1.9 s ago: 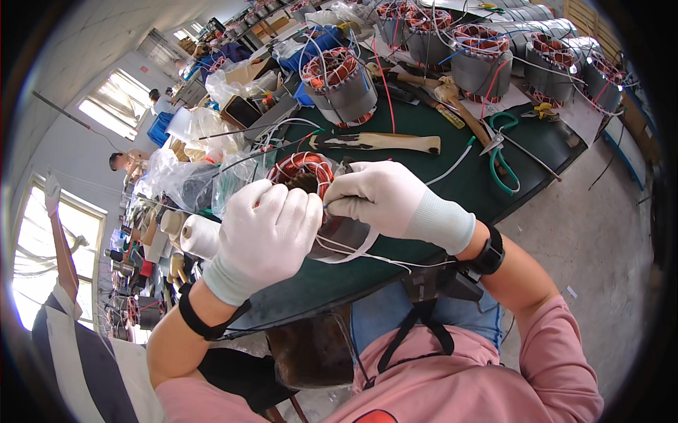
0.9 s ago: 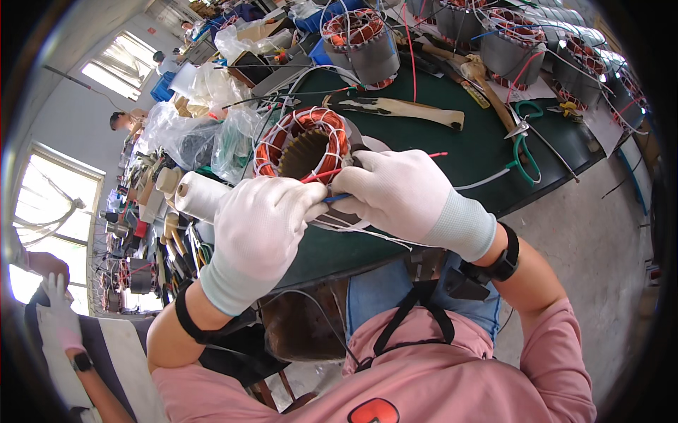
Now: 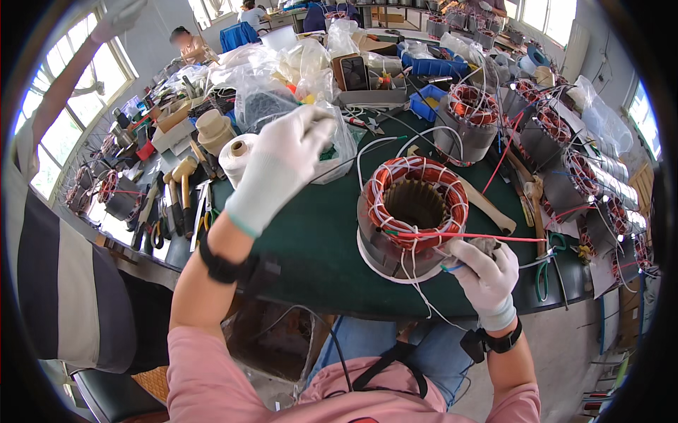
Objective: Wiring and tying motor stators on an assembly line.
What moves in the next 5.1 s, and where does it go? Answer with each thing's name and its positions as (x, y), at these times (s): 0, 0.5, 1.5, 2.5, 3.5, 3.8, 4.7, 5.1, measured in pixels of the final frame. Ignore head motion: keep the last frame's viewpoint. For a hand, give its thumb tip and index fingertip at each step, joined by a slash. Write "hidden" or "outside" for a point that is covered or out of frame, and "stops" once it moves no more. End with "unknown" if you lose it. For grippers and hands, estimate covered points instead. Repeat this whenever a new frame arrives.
gray lead wire with green tip: hidden hidden hidden hidden hidden hidden (395, 96) (370, 59)
left hand: (326, 130)/(333, 124) (316, 156)/(317, 158) (310, 148)/(311, 143) (314, 144)/(320, 137) (413, 266)/(426, 249) (399, 277)/(419, 263) (413, 89)/(414, 122) (347, 72)/(359, 87)
right hand: (450, 262)/(451, 243) (441, 258)/(440, 239) (430, 262)/(429, 245) (430, 260)/(433, 245) (438, 258)/(440, 243) (447, 268)/(446, 250) (420, 353)/(407, 333) (423, 359)/(414, 340)

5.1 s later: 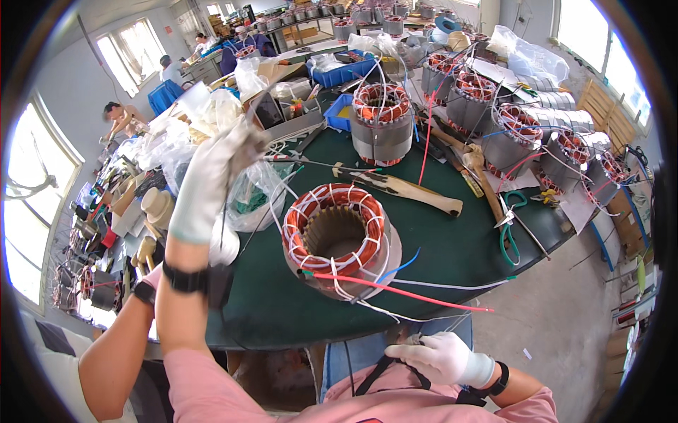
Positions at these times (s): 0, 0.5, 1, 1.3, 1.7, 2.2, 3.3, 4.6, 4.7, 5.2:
gray lead wire with green tip: (257, 106) (245, 265) (297, 276) (312, 331) (318, 336) (338, 315) (329, 334) (366, 313) (373, 317) (371, 320)
left hand: (239, 128)/(257, 136) (267, 289)/(286, 283) (287, 331)/(276, 300) (281, 336)/(284, 318) (295, 346)/(301, 332) (359, 365)/(359, 360) (319, 344)/(311, 326) (364, 319)/(352, 269) (361, 312)/(375, 294) (378, 318)/(360, 302)
right hand: (408, 362)/(388, 349) (320, 344)/(304, 311) (309, 327)/(318, 319) (315, 341)/(332, 330) (324, 344)/(320, 329) (335, 326)/(326, 311) (344, 337)/(343, 333) (389, 314)/(390, 299) (386, 318)/(386, 302) (379, 323)/(379, 305)

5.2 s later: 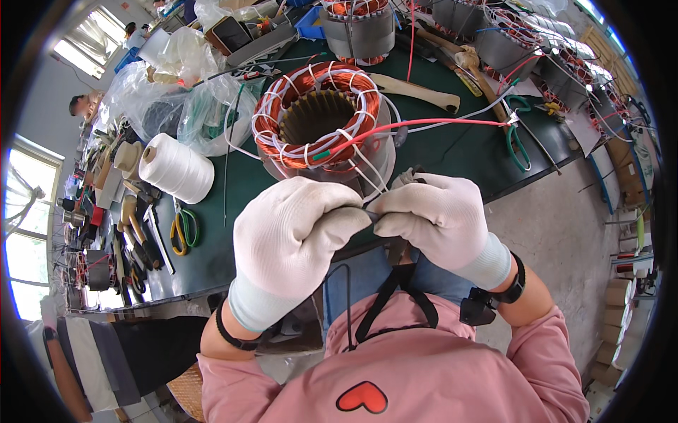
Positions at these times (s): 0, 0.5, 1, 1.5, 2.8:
left hand: (371, 219)/(346, 201) (372, 262)/(334, 155) (349, 242)/(352, 195) (345, 237)/(363, 202) (356, 244)/(348, 230)
right hand: (374, 229)/(373, 205) (382, 207)/(376, 215) (373, 227)/(373, 225) (382, 237)/(381, 225) (381, 245)/(390, 232)

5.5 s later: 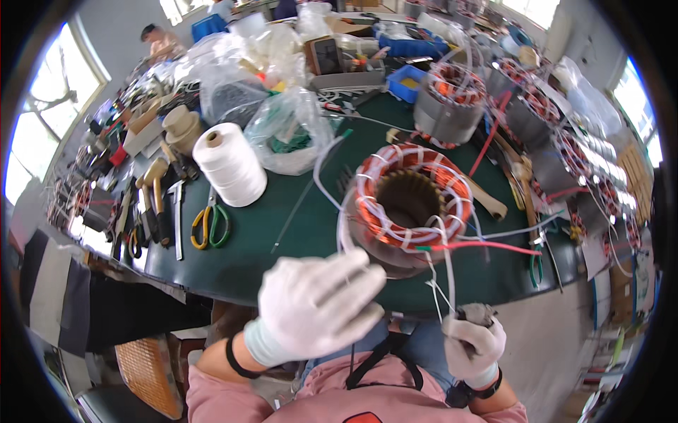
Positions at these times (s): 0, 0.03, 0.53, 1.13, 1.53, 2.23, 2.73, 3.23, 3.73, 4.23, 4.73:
motor stator with copper windings: (408, 209) (408, 209) (408, 209) (408, 209) (408, 209) (408, 209) (408, 209) (408, 209) (411, 196) stops
short black insulating sleeve: hidden hidden hidden hidden (363, 232) (425, 239) (437, 241) (432, 241) (419, 240) (413, 241) (414, 237)
left hand: (367, 305)/(377, 275) (348, 279)/(355, 249) (331, 180)/(337, 178) (300, 188)/(317, 158) (369, 240)/(365, 215) (416, 247)/(415, 226) (421, 248)/(429, 231) (410, 253)/(430, 227) (408, 254)/(414, 227) (403, 245)/(409, 221) (398, 235)/(409, 221)
right hand: (443, 327)/(442, 322) (448, 330)/(446, 324) (490, 329)/(480, 322) (481, 272)/(487, 254) (441, 282)/(459, 240) (445, 258)/(455, 232) (451, 256)/(461, 232) (443, 251)/(450, 230) (439, 257)/(453, 231) (433, 257)/(439, 238) (429, 253)/(436, 234)

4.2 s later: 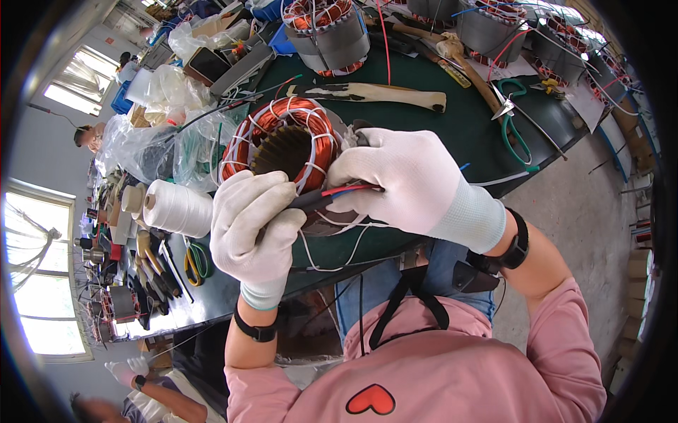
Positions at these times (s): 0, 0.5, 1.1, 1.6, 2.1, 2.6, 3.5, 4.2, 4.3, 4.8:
short black insulating sleeve: (308, 200) (308, 195) (309, 198) (317, 196) (316, 198) (321, 196) (318, 199) (319, 199) (325, 199) (320, 193)
white tying string: (369, 225) (369, 225) (369, 225) (369, 225) (369, 225) (369, 225) (369, 225) (369, 225) (373, 226) (367, 246)
gray lead wire with green tip: (255, 262) (255, 262) (255, 262) (255, 262) (255, 262) (250, 230) hidden hidden hidden hidden
left hand: (303, 209)/(287, 186) (297, 201)/(285, 187) (293, 206)/(284, 193) (314, 217)/(302, 204) (238, 239)/(227, 215) (283, 270)/(280, 261) (313, 220)/(286, 206) (306, 217)/(294, 208) (306, 217)/(294, 209) (303, 208)/(293, 204)
right hand: (343, 204)/(340, 181) (340, 202)/(336, 178) (340, 195)/(335, 175) (340, 196)/(338, 173) (345, 198)/(347, 179) (348, 195)/(351, 177) (346, 200)/(352, 177) (411, 176)/(394, 118) (547, 160)/(548, 110) (417, 272)/(402, 263)

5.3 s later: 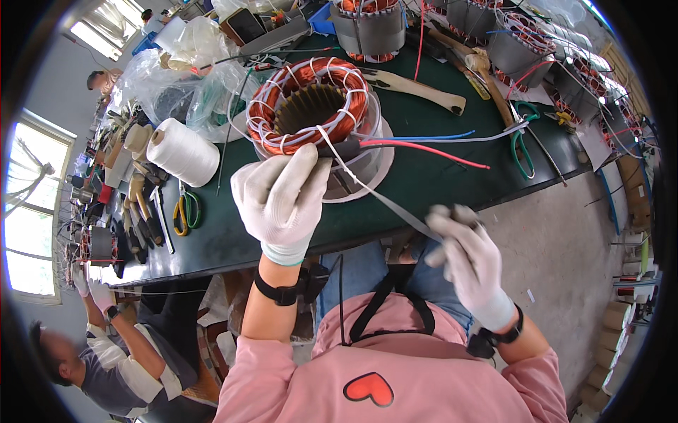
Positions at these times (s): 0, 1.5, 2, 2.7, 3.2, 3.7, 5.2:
motor stator with copper windings: (315, 118) (315, 116) (319, 118) (362, 134) (351, 137) (351, 137) (333, 127)
white tying string: (371, 191) (339, 183) (324, 181) (327, 184) (326, 180) (325, 176) (368, 194)
left hand: (322, 163)/(317, 154) (323, 171)/(315, 156) (309, 161)/(295, 144) (328, 151)/(359, 153) (322, 145)/(364, 139) (315, 159)/(362, 141) (313, 160)/(346, 154)
right hand: (442, 246)/(427, 229) (387, 194)/(363, 220) (363, 190)/(340, 225) (377, 182)/(354, 215) (377, 185)/(352, 217) (376, 183)/(355, 213) (437, 207)/(417, 196)

